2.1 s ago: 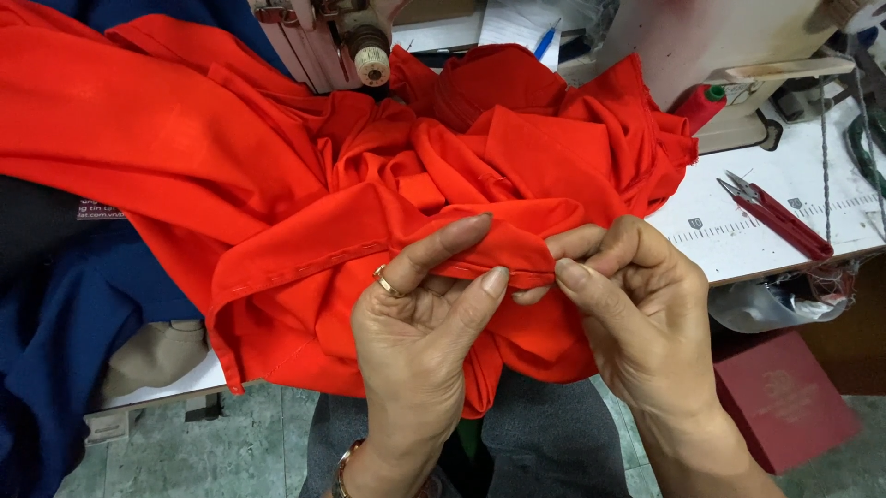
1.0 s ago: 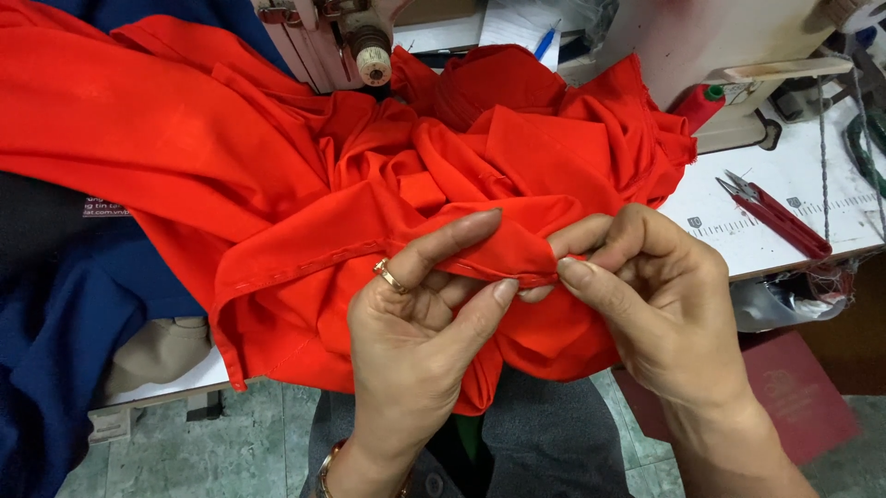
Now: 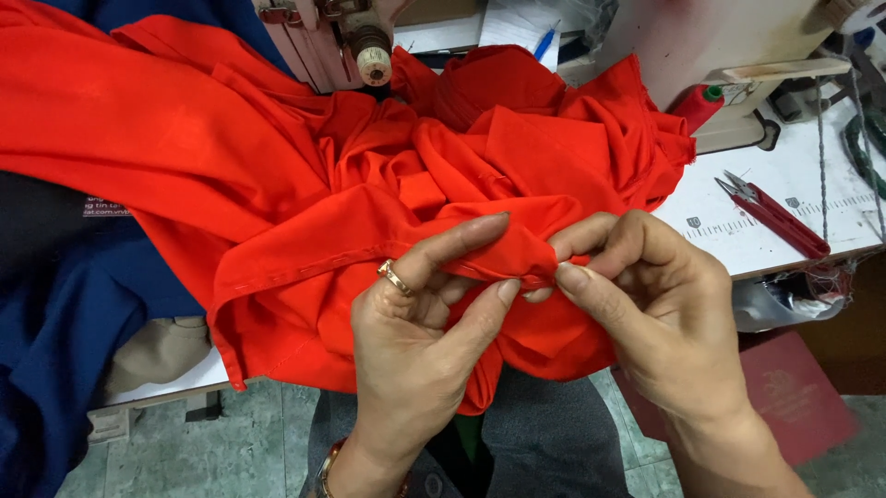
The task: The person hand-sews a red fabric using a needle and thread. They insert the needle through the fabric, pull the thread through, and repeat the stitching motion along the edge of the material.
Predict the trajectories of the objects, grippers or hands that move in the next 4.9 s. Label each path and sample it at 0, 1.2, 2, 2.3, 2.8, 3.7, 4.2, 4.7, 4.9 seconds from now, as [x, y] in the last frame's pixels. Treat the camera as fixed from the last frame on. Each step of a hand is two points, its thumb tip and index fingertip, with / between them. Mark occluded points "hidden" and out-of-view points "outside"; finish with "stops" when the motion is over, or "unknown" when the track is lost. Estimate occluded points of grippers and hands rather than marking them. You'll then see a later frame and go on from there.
left hand: [513, 286]/[495, 222] [514, 286]/[483, 228] [485, 275]/[462, 228] [485, 276]/[465, 227] [499, 281]/[475, 227] stops
right hand: [564, 274]/[592, 289] [551, 287]/[565, 286] [561, 275]/[578, 287] [564, 275]/[580, 291] [566, 275]/[583, 283] [568, 276]/[584, 285] [568, 276]/[588, 291] [565, 276]/[582, 284] [567, 278]/[583, 282]

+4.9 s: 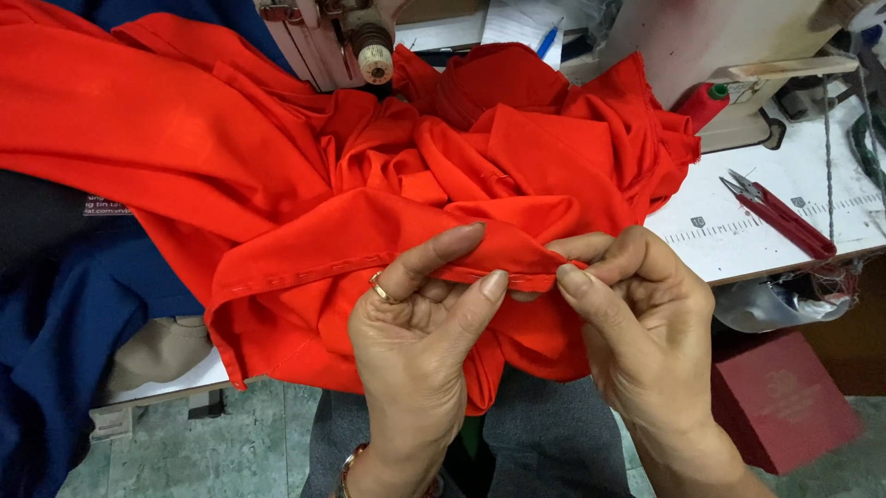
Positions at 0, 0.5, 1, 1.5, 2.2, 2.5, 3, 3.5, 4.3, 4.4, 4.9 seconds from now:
left hand: [502, 284]/[475, 232] [501, 283]/[471, 232] [501, 283]/[471, 238] [500, 284]/[470, 235] [508, 298]/[484, 230] [509, 296]/[489, 230] [512, 295]/[491, 232] [511, 299]/[488, 238] [520, 302]/[491, 243] [504, 294]/[479, 240] [488, 283]/[466, 239]

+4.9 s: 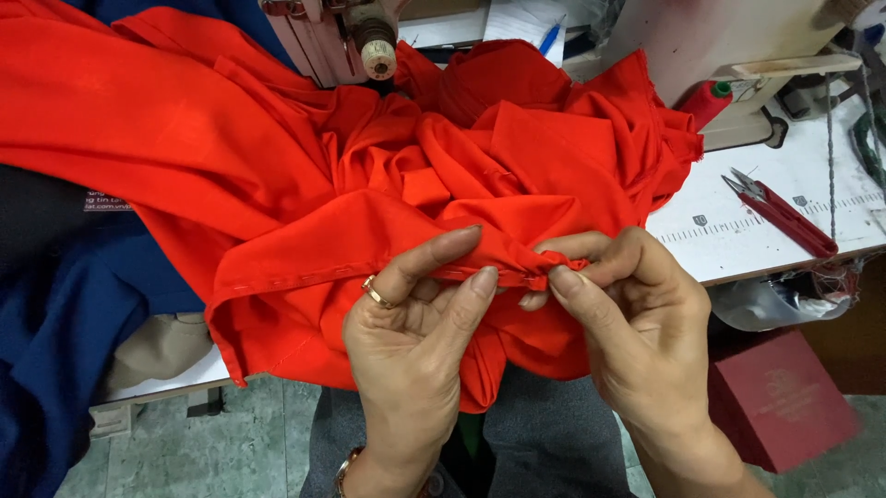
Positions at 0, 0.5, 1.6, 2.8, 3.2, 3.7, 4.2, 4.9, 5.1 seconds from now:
left hand: [492, 281]/[469, 237] [496, 283]/[473, 241] [502, 290]/[477, 234] [504, 299]/[486, 238] [506, 299]/[488, 238] [512, 301]/[492, 245] [508, 305]/[490, 245] [510, 303]/[489, 244] [485, 287]/[470, 247]
right hand: [562, 277]/[585, 294] [561, 276]/[583, 296] [565, 277]/[581, 294] [564, 283]/[592, 299] [562, 287]/[591, 302] [551, 292]/[578, 307] [559, 294]/[578, 306] [555, 287]/[576, 303] [558, 283]/[581, 303]

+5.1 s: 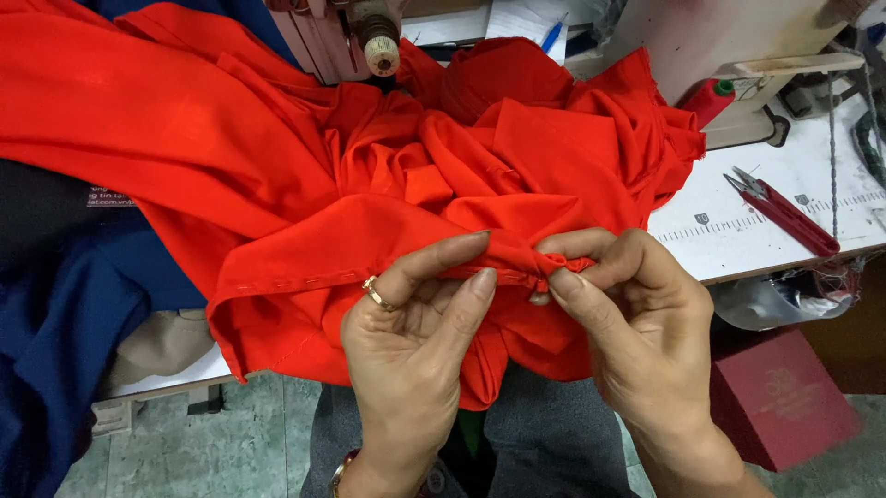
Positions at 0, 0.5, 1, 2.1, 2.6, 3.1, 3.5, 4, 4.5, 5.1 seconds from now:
left hand: [489, 282]/[473, 243] [489, 282]/[473, 244] [497, 287]/[477, 244] [499, 289]/[481, 236] [502, 295]/[485, 237] stops

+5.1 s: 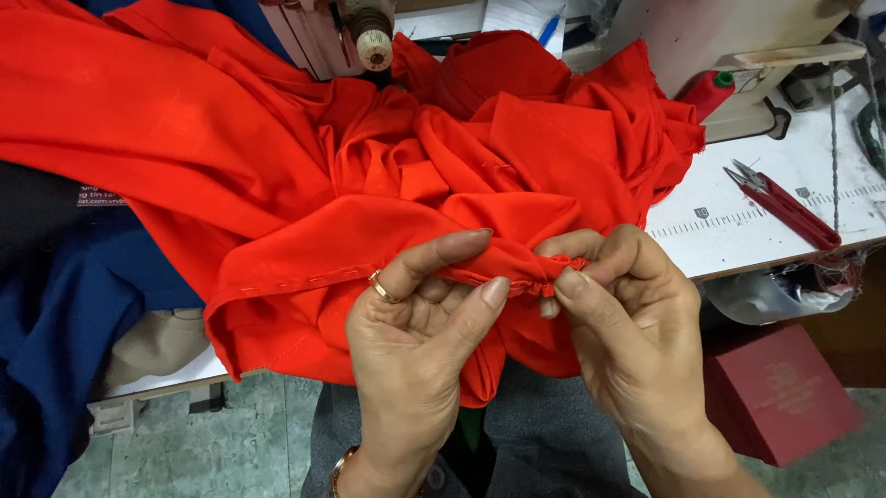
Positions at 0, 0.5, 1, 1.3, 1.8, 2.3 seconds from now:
left hand: [503, 292]/[479, 237] [505, 297]/[486, 240] [512, 302]/[490, 241] [510, 301]/[485, 245] [512, 299]/[492, 244] [517, 301]/[496, 249]

